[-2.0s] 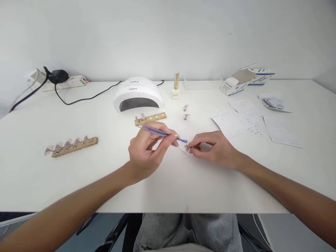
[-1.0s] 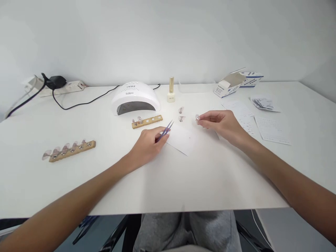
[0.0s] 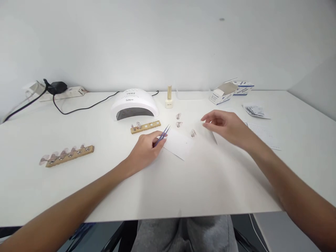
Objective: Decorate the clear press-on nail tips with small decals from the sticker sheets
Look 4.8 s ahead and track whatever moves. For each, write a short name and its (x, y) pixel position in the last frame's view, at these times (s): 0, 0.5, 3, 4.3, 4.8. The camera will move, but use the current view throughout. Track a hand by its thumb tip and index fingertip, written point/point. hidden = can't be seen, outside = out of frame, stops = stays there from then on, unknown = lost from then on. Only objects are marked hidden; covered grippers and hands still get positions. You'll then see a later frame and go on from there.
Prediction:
bunch of white and blue sachets: (256, 111) (256, 111) (258, 125) (262, 112) (253, 110)
right hand: (202, 125)/(202, 123) (184, 161)/(189, 141) (262, 128)/(260, 122) (258, 112)/(265, 109) (249, 106)/(247, 105)

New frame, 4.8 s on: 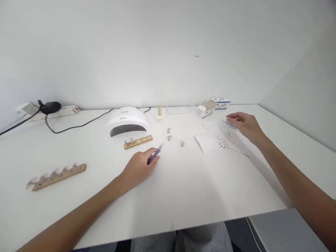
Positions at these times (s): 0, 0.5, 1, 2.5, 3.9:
purple tweezers: (155, 154) (159, 159) (162, 163) (171, 190) (171, 188)
clear nail tip on metal stand: (182, 143) (182, 143) (181, 148) (138, 143) (133, 142)
bunch of white and blue sachets: (230, 124) hidden hidden (223, 128) (223, 128)
left hand: (158, 156)/(159, 157) (160, 165)/(161, 163) (161, 170)/(164, 169) (168, 207)/(175, 198) (168, 203)/(175, 194)
right hand: (226, 120)/(226, 119) (187, 150)/(187, 146) (178, 150)/(181, 147) (136, 145)/(137, 143) (136, 148)/(135, 141)

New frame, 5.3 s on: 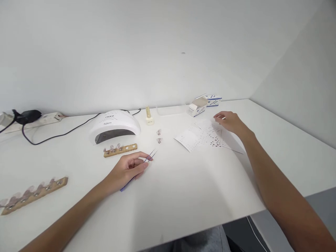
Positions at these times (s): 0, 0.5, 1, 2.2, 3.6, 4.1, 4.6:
purple tweezers: (139, 169) (142, 165) (148, 157) (140, 164) (148, 158) (143, 160) (148, 158)
curled sticker sheet with rows of decals: (187, 139) (187, 139) (187, 139) (187, 139) (173, 142) (163, 166) (164, 183)
left hand: (149, 162)/(151, 162) (150, 162)/(152, 162) (144, 163)/(151, 154) (114, 162)/(118, 160) (143, 162)/(141, 164) stops
right hand: (217, 119)/(214, 119) (213, 121)/(213, 121) (211, 124)/(212, 124) (208, 125)/(208, 124) (178, 139)/(170, 132) (165, 161)/(160, 159) (198, 124)/(201, 131)

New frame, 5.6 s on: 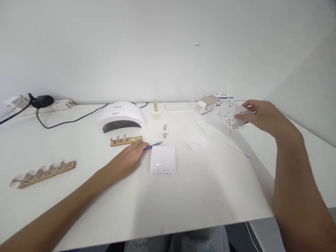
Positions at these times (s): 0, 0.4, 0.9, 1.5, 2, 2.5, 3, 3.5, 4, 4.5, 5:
purple tweezers: (151, 146) (146, 137) (168, 173) (156, 157) stops
sticker sheet with star decals: (231, 114) (189, 118) (180, 127) (171, 142) stops
left hand: (145, 150)/(150, 150) (139, 143)/(146, 140) (157, 175)/(165, 170) (153, 159)/(156, 159) (155, 161)/(155, 161) stops
right hand: (234, 116)/(240, 114) (195, 120)/(190, 120) (184, 132)/(178, 133) (172, 149)/(174, 152) (172, 149)/(180, 155) (172, 149)/(174, 154) (172, 149)/(175, 153) (172, 148)/(174, 152) (173, 148)/(173, 151) (173, 148)/(174, 152) (172, 148)/(178, 153)

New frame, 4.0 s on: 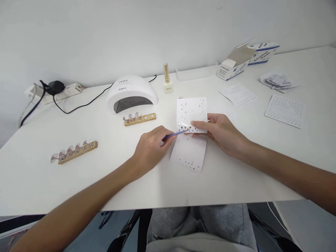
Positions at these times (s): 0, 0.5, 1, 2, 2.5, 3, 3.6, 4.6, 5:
purple tweezers: (174, 134) (174, 134) (174, 132) (172, 131) (174, 131) (174, 131) (173, 130) (171, 126) (167, 123)
sticker sheet with star decals: (192, 115) (192, 115) (191, 114) (191, 115) (190, 115) (190, 115) (190, 116) (201, 103) (201, 103)
left hand: (175, 136)/(173, 137) (174, 135)/(174, 137) (173, 134)/(174, 135) (164, 131)/(171, 130) (164, 131)/(170, 130) (166, 131)/(171, 132) (167, 131)/(170, 131) (165, 128)/(168, 127) (164, 126)/(167, 124)
right hand: (193, 120)/(193, 124) (193, 120)/(194, 126) (193, 120)/(200, 127) (192, 123)/(194, 126) (192, 120)/(193, 126) (192, 122)/(197, 127) (192, 123)/(195, 127) unknown

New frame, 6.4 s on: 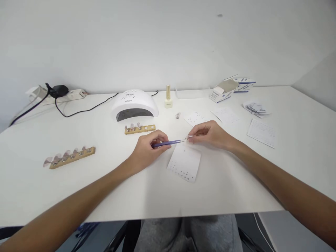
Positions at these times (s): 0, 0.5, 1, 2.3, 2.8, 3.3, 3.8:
left hand: (170, 145)/(167, 143) (173, 144)/(169, 144) (173, 147)/(170, 151) (176, 149)/(172, 153) stops
right hand: (190, 140)/(190, 138) (189, 141)/(187, 141) (188, 139)/(184, 143) stops

